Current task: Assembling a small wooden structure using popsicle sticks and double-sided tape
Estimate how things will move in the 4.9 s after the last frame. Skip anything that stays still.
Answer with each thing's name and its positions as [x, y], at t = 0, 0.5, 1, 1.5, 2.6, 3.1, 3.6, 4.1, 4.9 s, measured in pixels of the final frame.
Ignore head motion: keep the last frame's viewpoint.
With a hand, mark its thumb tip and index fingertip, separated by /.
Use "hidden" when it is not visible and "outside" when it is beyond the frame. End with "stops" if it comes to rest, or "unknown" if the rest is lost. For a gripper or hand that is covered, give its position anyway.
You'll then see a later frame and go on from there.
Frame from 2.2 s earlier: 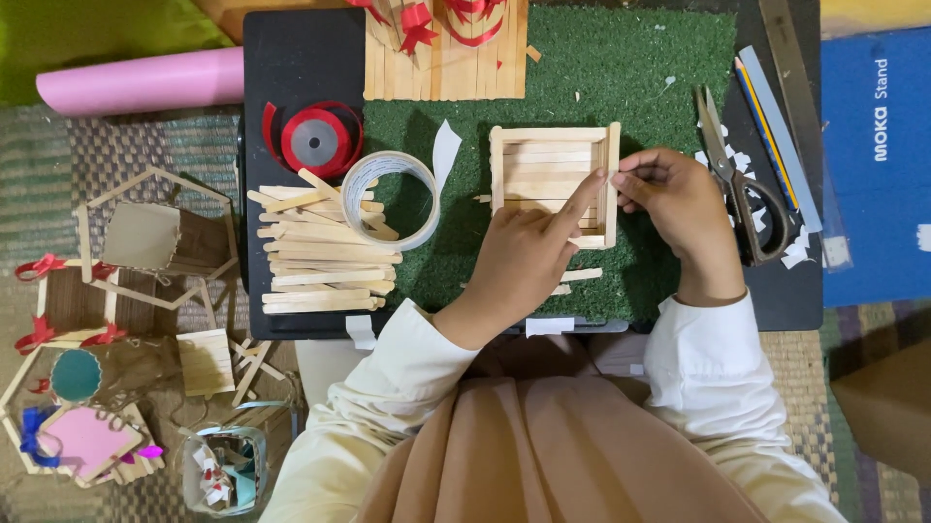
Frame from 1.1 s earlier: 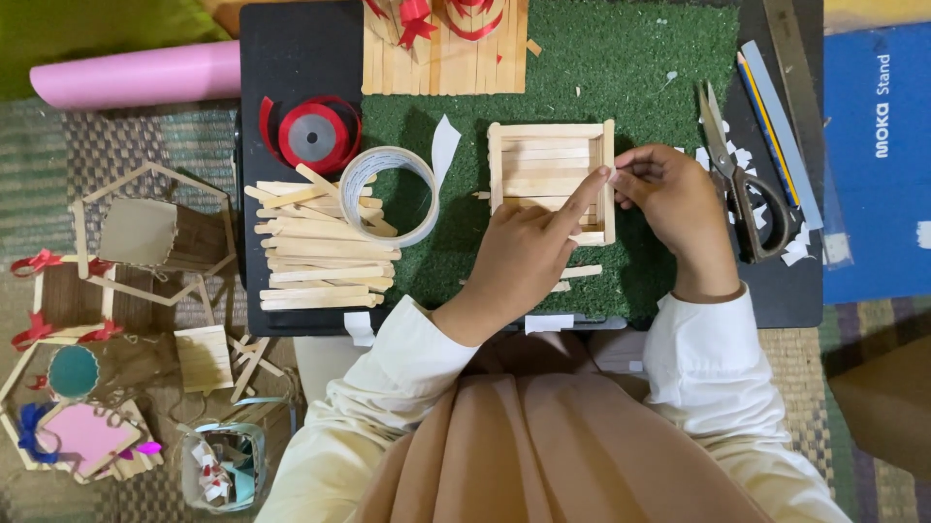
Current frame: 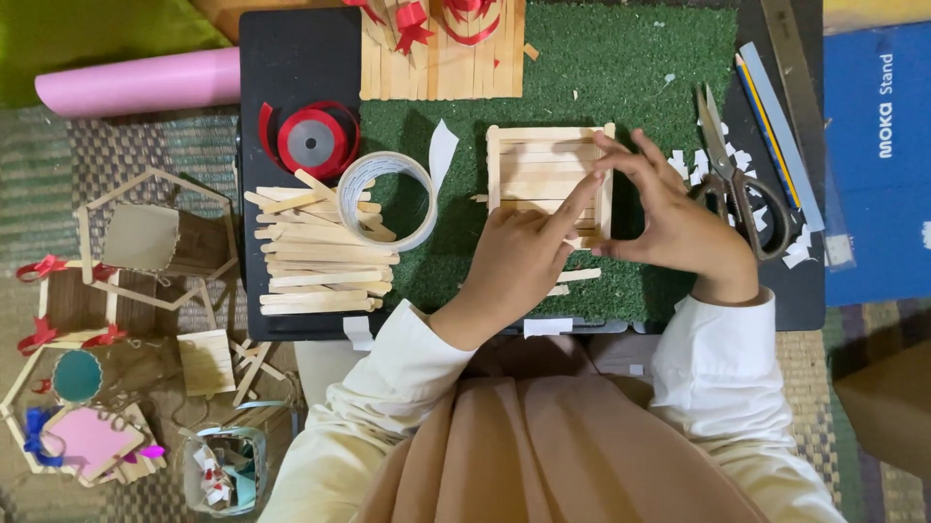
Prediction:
wooden popsicle stick: [521, 292] [521, 292] [521, 292] [521, 292] [524, 282] [537, 220] [545, 224] [546, 247] [549, 227]
small white tape square: hidden hidden hidden [393, 142] [391, 139] [496, 130] [493, 128] [483, 141] [515, 160]
small white tape square: hidden hidden hidden [408, 170] [403, 169] [492, 161] [489, 160] [486, 170] hidden
left hand: [561, 244]/[592, 171] [563, 244]/[595, 175] [566, 243]/[589, 173] [464, 193]/[396, 139] [447, 189]/[394, 138] [543, 214]/[489, 133] [547, 216]/[490, 129] [548, 237]/[483, 137] [544, 223]/[504, 151]
right hand: [604, 259]/[596, 171] [612, 239]/[616, 152] [598, 241]/[625, 156] [539, 283]/[532, 254] [551, 297]/[541, 267] [566, 256]/[576, 199] [580, 221]/[597, 192] [604, 223]/[610, 213] [577, 227]/[569, 227]

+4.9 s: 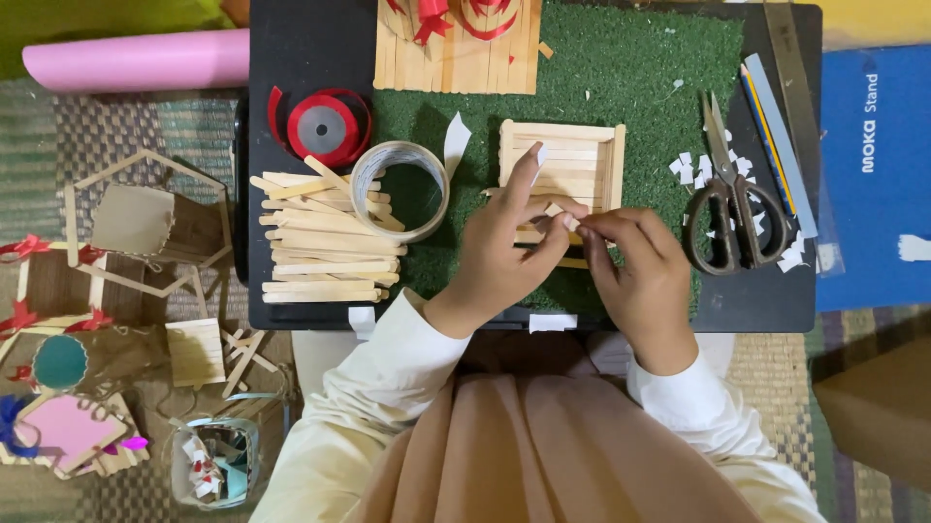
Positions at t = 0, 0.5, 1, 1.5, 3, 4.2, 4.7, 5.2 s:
wooden popsicle stick: [569, 221] [558, 211] [576, 224] [583, 237] [540, 228] [606, 226] [609, 212] [510, 188]
small white tape square: [540, 151] [515, 140] [513, 129] [503, 119] [492, 132] [554, 143] [573, 161] [416, 132]
small white tape square: hidden hidden [514, 159] [508, 148] [506, 159] [554, 173] [487, 169] [411, 164]
small white tape square: hidden hidden hidden hidden [570, 204] [698, 133] [717, 91] [539, 59]
left hand: [561, 216]/[532, 141] [550, 201]/[505, 136] [553, 206]/[509, 131] [545, 197]/[509, 124] [543, 208]/[501, 131] [585, 251]/[551, 152] [569, 228]/[572, 159] [456, 180]/[419, 133]
right hand: [591, 223]/[584, 222] [574, 218]/[570, 218] [719, 179]/[722, 163] [752, 169]/[761, 144] [582, 217]/[577, 221] [629, 217]/[696, 147] [660, 168]/[714, 105] [530, 138]/[545, 72]

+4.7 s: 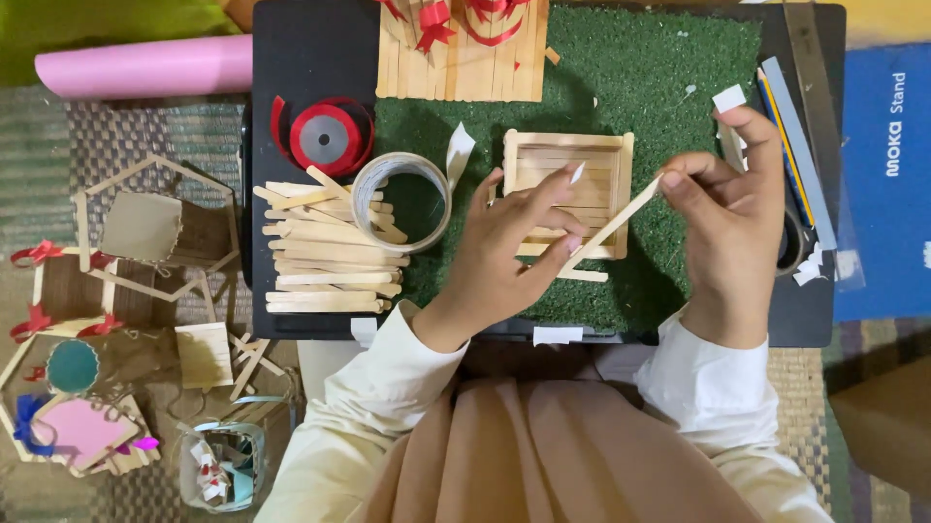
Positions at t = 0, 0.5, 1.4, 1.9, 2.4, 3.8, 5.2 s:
wooden popsicle stick: [614, 224] [520, 193] [567, 92] [484, 105] stops
wooden popsicle stick: [556, 273] [556, 273] [556, 273] [556, 273] [536, 267] [596, 175] [569, 216]
small white tape square: [577, 171] [418, 143] [428, 164] [424, 165] [436, 164] [519, 145] [554, 157]
small white tape square: [490, 179] [414, 175] [418, 190] [413, 191] [423, 188] [503, 175] [533, 180]
small white tape square: [729, 99] [546, 65] [655, 9] [560, 25] hidden [682, 95] [590, 200]
left hand: [574, 238]/[577, 170] [458, 190]/[421, 144] [452, 197]/[421, 163] [448, 199]/[411, 164] [454, 192]/[433, 157] [529, 204]/[510, 143] [553, 240]/[547, 159]
right hand: [668, 177]/[725, 113] [536, 145]/[552, 78] [637, 63]/[661, 24] [544, 125]/[562, 35] [555, 267]/[544, 234] [591, 197]/[674, 109] [599, 201]/[594, 209]

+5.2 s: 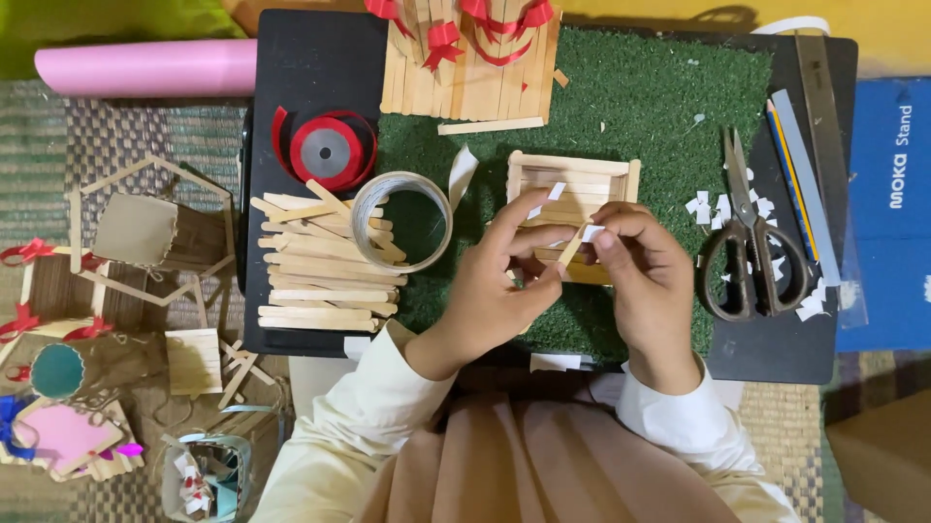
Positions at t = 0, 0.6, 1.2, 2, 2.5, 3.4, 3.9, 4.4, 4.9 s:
wooden popsicle stick: [570, 250] [568, 254] [566, 259] [568, 261] [570, 261] [567, 269] [560, 276] [540, 306] [520, 258]
small white tape square: [556, 190] [553, 196] [551, 196] [564, 218] [553, 213] [535, 203] [566, 232] [544, 202] [497, 207]
small white tape square: [534, 212] [531, 218] [529, 217] hidden hidden [513, 220] [517, 217] [520, 215] [485, 228]
small white tape square: [592, 232] [586, 233] [582, 238] [581, 239] [586, 245] [579, 244] [583, 253] [586, 262] hidden
left hand: [553, 274]/[549, 192] [553, 273]/[547, 196] [556, 274]/[543, 196] [559, 266]/[560, 209] [558, 264]/[571, 228] [555, 282]/[530, 210] [553, 278]/[563, 227] [550, 289]/[537, 209] [563, 290]/[501, 199]
right hand: [601, 235]/[596, 242] [597, 233]/[593, 243] [592, 234]/[586, 244] [592, 238]/[585, 255] [599, 239]/[589, 254] [597, 247]/[588, 242] [599, 240]/[594, 248] [601, 255]/[590, 252] [598, 256]/[607, 250]

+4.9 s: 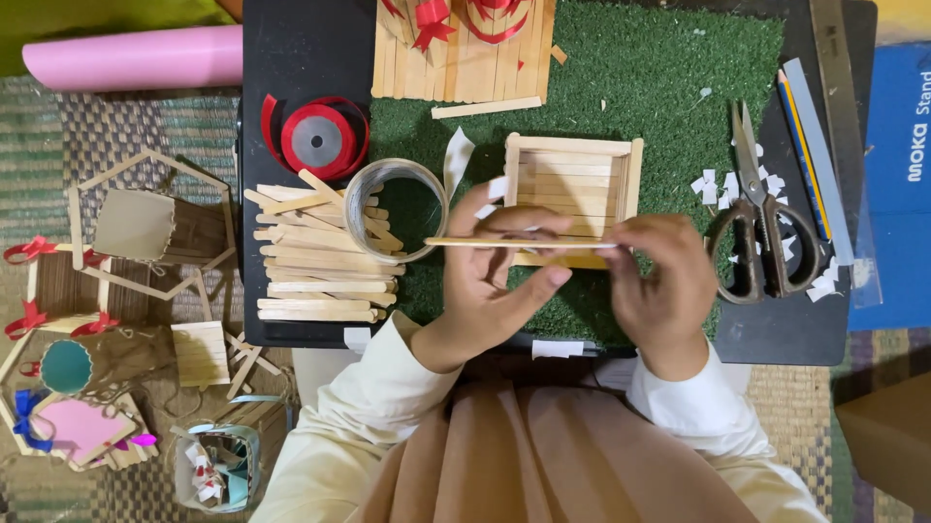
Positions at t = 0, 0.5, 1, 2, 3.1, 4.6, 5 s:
wooden popsicle stick: [521, 243] [513, 269] [521, 289] [518, 283] [518, 260] [495, 251] [533, 232]
small white tape square: [498, 187] [501, 233] [552, 247] [538, 239] [522, 203] [484, 200] [549, 166]
left hand: [567, 275]/[501, 179] [547, 269]/[492, 218] [562, 266]/[547, 234] [567, 263]/[538, 218] [559, 255]/[518, 192] [533, 242]/[474, 185] [564, 253]/[544, 166]
right hand: [606, 237]/[615, 232] [593, 246]/[594, 239] [596, 228]/[601, 245] [584, 236]/[598, 240] [587, 243]/[587, 243] [568, 260]/[575, 257] [761, 190]/[770, 175]

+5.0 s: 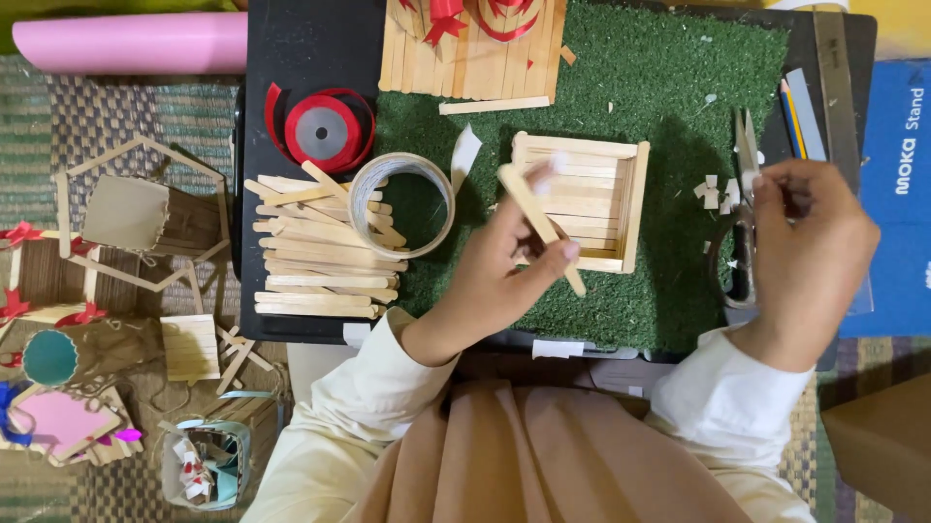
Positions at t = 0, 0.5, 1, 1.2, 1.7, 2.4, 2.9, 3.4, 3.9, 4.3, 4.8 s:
wooden popsicle stick: [543, 228] [575, 260] [586, 269] [582, 278] [580, 271] stops
small white tape square: [560, 163] [624, 222] [632, 223] [635, 232] [623, 234] [607, 237] [615, 236] [606, 237] stops
small white tape square: hidden [596, 237] [608, 245] [608, 252] [599, 244] hidden hidden hidden hidden hidden hidden
left hand: [573, 250]/[555, 162] [587, 293]/[619, 226] [597, 291]/[610, 284] [601, 300]/[607, 298] [582, 298]/[617, 232] [582, 288]/[574, 292] [583, 286]/[575, 289] [583, 285]/[575, 289] [587, 286]/[589, 280] [603, 282]/[595, 264] [606, 285]/[596, 270]
right hand: [765, 193]/[775, 178] [683, 213]/[685, 207] [645, 217]/[639, 217] [649, 218]/[635, 225] [688, 227]/[707, 230] [616, 235]/[677, 202] [621, 241]/[676, 208] [618, 241]/[653, 218] [614, 240]/[635, 224] [616, 237]/[633, 226] [613, 239]/[626, 236]

